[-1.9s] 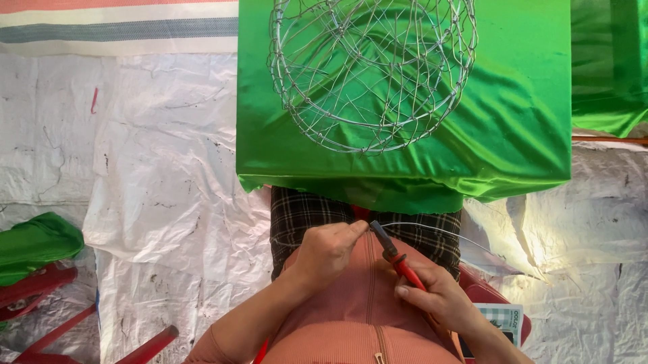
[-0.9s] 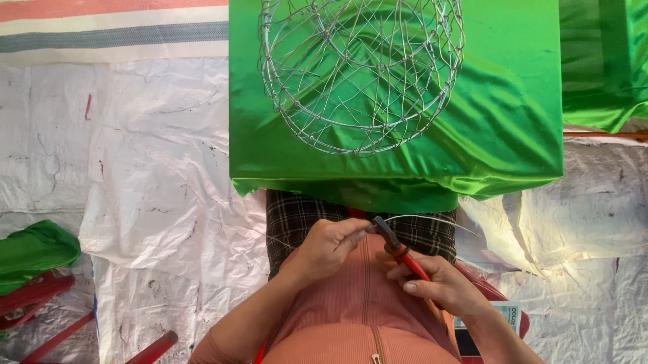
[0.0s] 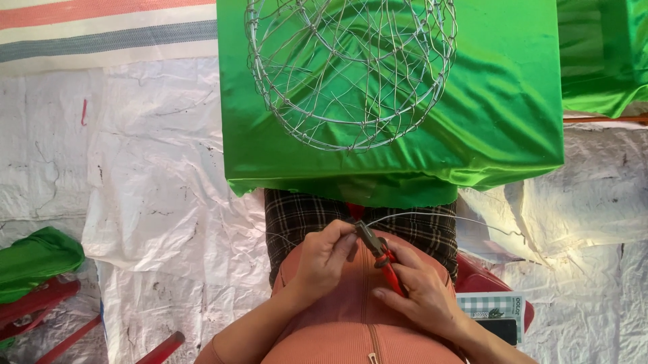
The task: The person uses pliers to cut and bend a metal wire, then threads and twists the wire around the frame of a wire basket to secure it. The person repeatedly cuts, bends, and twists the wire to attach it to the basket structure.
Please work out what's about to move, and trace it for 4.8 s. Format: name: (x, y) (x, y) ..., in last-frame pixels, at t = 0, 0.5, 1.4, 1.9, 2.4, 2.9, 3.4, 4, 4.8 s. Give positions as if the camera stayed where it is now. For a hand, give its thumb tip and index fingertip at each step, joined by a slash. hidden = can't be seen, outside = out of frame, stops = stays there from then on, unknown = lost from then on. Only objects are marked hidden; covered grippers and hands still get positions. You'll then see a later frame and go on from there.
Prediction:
red-handled pliers: (385, 261) (393, 259) (393, 245) (392, 239) (391, 247) (417, 243) (414, 242) (415, 241) (422, 249)
length of thin metal wire: (381, 219) (365, 225) (368, 194) (323, 204) (265, 131) (385, 191) (391, 202) (390, 207) (381, 226)
left hand: (353, 235)/(364, 234) (359, 236)/(371, 244) (345, 210)/(353, 205) (296, 202)/(300, 192) (207, 156)/(206, 147) (364, 206)/(369, 199) (380, 215)/(382, 212) (384, 222)/(383, 212) (375, 235)/(382, 244)
right hand: (375, 292)/(374, 269) (388, 277)/(388, 265) (390, 278)/(372, 262) (397, 282)/(370, 231) (402, 292)/(370, 274) (433, 291)/(396, 271) (425, 290)/(397, 277) (421, 285)/(402, 276) (434, 295)/(411, 287)

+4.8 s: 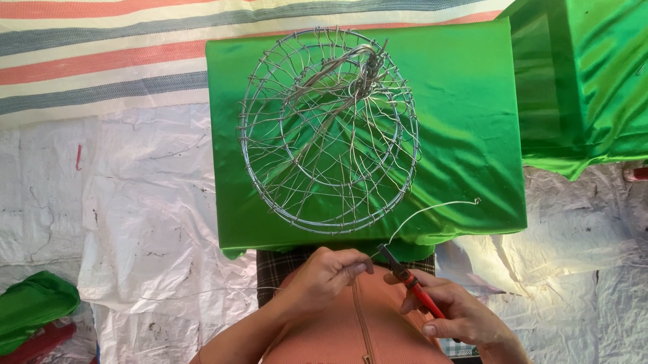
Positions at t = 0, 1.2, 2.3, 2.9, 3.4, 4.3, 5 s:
red-handled pliers: (410, 281) (410, 281) (413, 278) (406, 278) (399, 279) stops
length of thin metal wire: (371, 258) (377, 257) (390, 249) (391, 249) (380, 241) (378, 247) (380, 256)
left hand: (365, 266)/(372, 275) (368, 275)/(374, 283) (377, 258)/(386, 261) (374, 262)/(387, 252) (360, 252)/(363, 241) (364, 258)/(374, 247) (365, 264)/(371, 251)
right hand: (422, 329)/(401, 318) (408, 301)/(401, 291) (409, 316)/(397, 300) (396, 301)/(396, 287) (392, 317)/(385, 294) (388, 301)/(387, 285) (393, 291)/(401, 258)

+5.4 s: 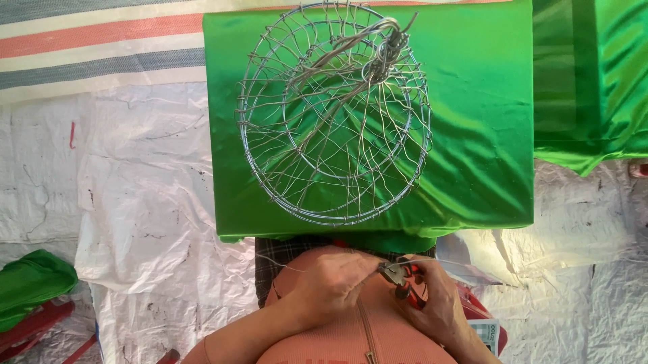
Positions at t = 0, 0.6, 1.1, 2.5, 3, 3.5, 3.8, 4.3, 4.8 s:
red-handled pliers: (408, 281) (406, 284) (404, 284) (403, 281) (404, 272) (406, 269) (402, 268) (410, 270) (409, 276)
length of thin metal wire: (388, 265) (387, 266) (388, 263) (385, 255) (381, 253) (376, 238) stops
left hand: (370, 273)/(384, 264) (364, 274)/(381, 271) (374, 274)/(383, 275) (374, 264)/(379, 267) (360, 259)/(357, 272) (360, 249)/(366, 251) (361, 252)/(367, 252) (344, 261)/(349, 251) (348, 260)/(355, 252)
right hand: (394, 290)/(407, 262) (402, 292)/(407, 267) (402, 295)/(406, 269) (391, 303)/(393, 264) (403, 291)/(405, 256) (398, 290)/(401, 281) (395, 293)/(399, 282) (401, 296)/(404, 283) (400, 298)/(402, 288)

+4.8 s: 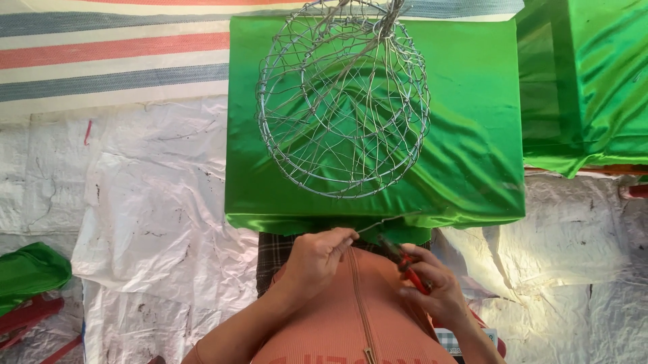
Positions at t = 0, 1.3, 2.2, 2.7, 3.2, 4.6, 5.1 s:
red-handled pliers: (407, 267) (454, 181) stops
length of thin metal wire: (379, 223) (430, 242) (452, 219) (456, 228) (483, 228) (519, 248) (524, 247)
wire basket: (343, 98) (343, 98) (343, 98) (343, 98) (343, 98) (350, 116) (356, 109)
left hand: (351, 241)/(358, 235) (361, 248)/(364, 241) (329, 254)/(335, 250) (332, 256)/(342, 245) (337, 264)/(346, 252) (322, 200)/(284, 171) (326, 188)/(308, 174)
right hand: (399, 288)/(401, 278) (548, 223)/(505, 242) (562, 186)/(544, 188) (558, 199)/(545, 199) (616, 205)/(604, 197) (641, 262)/(630, 242) (642, 258)/(632, 240)

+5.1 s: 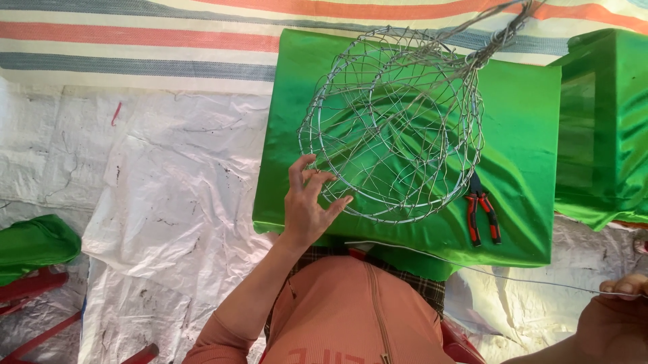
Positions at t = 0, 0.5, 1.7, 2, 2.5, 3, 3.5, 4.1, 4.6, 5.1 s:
length of thin metal wire: (537, 282) (538, 283) hidden hidden (422, 181) (424, 177) (436, 178) (450, 171) (477, 127) (474, 130)
left hand: (350, 196)/(333, 180) (352, 196)/(331, 170) (378, 167)/(360, 133) (384, 168)/(368, 133) (375, 167)/(352, 135) (367, 169)/(348, 131) (349, 149)/(346, 126) (323, 160)/(306, 129) (325, 184)/(311, 159) (342, 194)/(326, 180)
right hand: outside outside outside/(635, 318) (529, 226)/(517, 217) (385, 190)/(388, 161) (385, 190)/(389, 177) (397, 191)/(394, 178) (413, 182)/(406, 173) (441, 130)/(440, 134) (436, 135)/(439, 138)

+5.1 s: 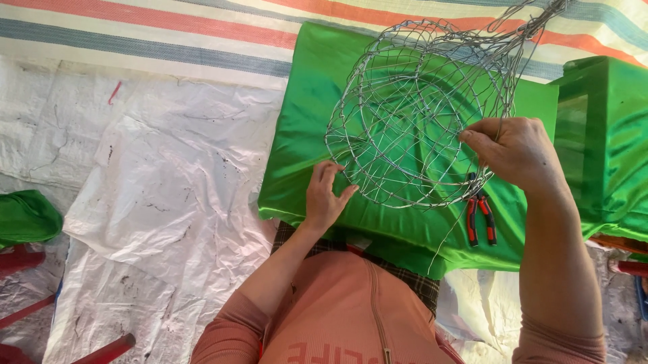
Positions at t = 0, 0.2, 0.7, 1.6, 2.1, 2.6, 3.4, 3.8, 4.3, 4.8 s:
length of thin metal wire: (499, 128) (501, 130) (496, 129) (493, 133) (490, 132) (492, 129) (487, 128) (493, 121) (493, 118) (493, 114)
wire basket: (422, 113) (423, 115) (421, 112) (424, 113) (426, 109) (425, 107) (435, 103) (436, 103) (437, 101) (430, 103)
left hand: (357, 185)/(343, 170) (352, 180)/(346, 176) (361, 191)/(344, 177) (363, 192)/(355, 182) (367, 200)/(347, 178) (403, 186)/(382, 157) (443, 147)/(429, 84) (431, 123)/(438, 80) (408, 167)/(417, 122) (387, 197)/(361, 156)
right hand: (463, 131)/(463, 135) (464, 132)/(463, 137) (462, 130)/(462, 135) (460, 131)/(461, 137) (459, 131)/(459, 135) (458, 129)/(459, 132) (458, 127)/(456, 132) (461, 120)/(460, 128) (460, 118)/(462, 122) (460, 107)/(463, 108)

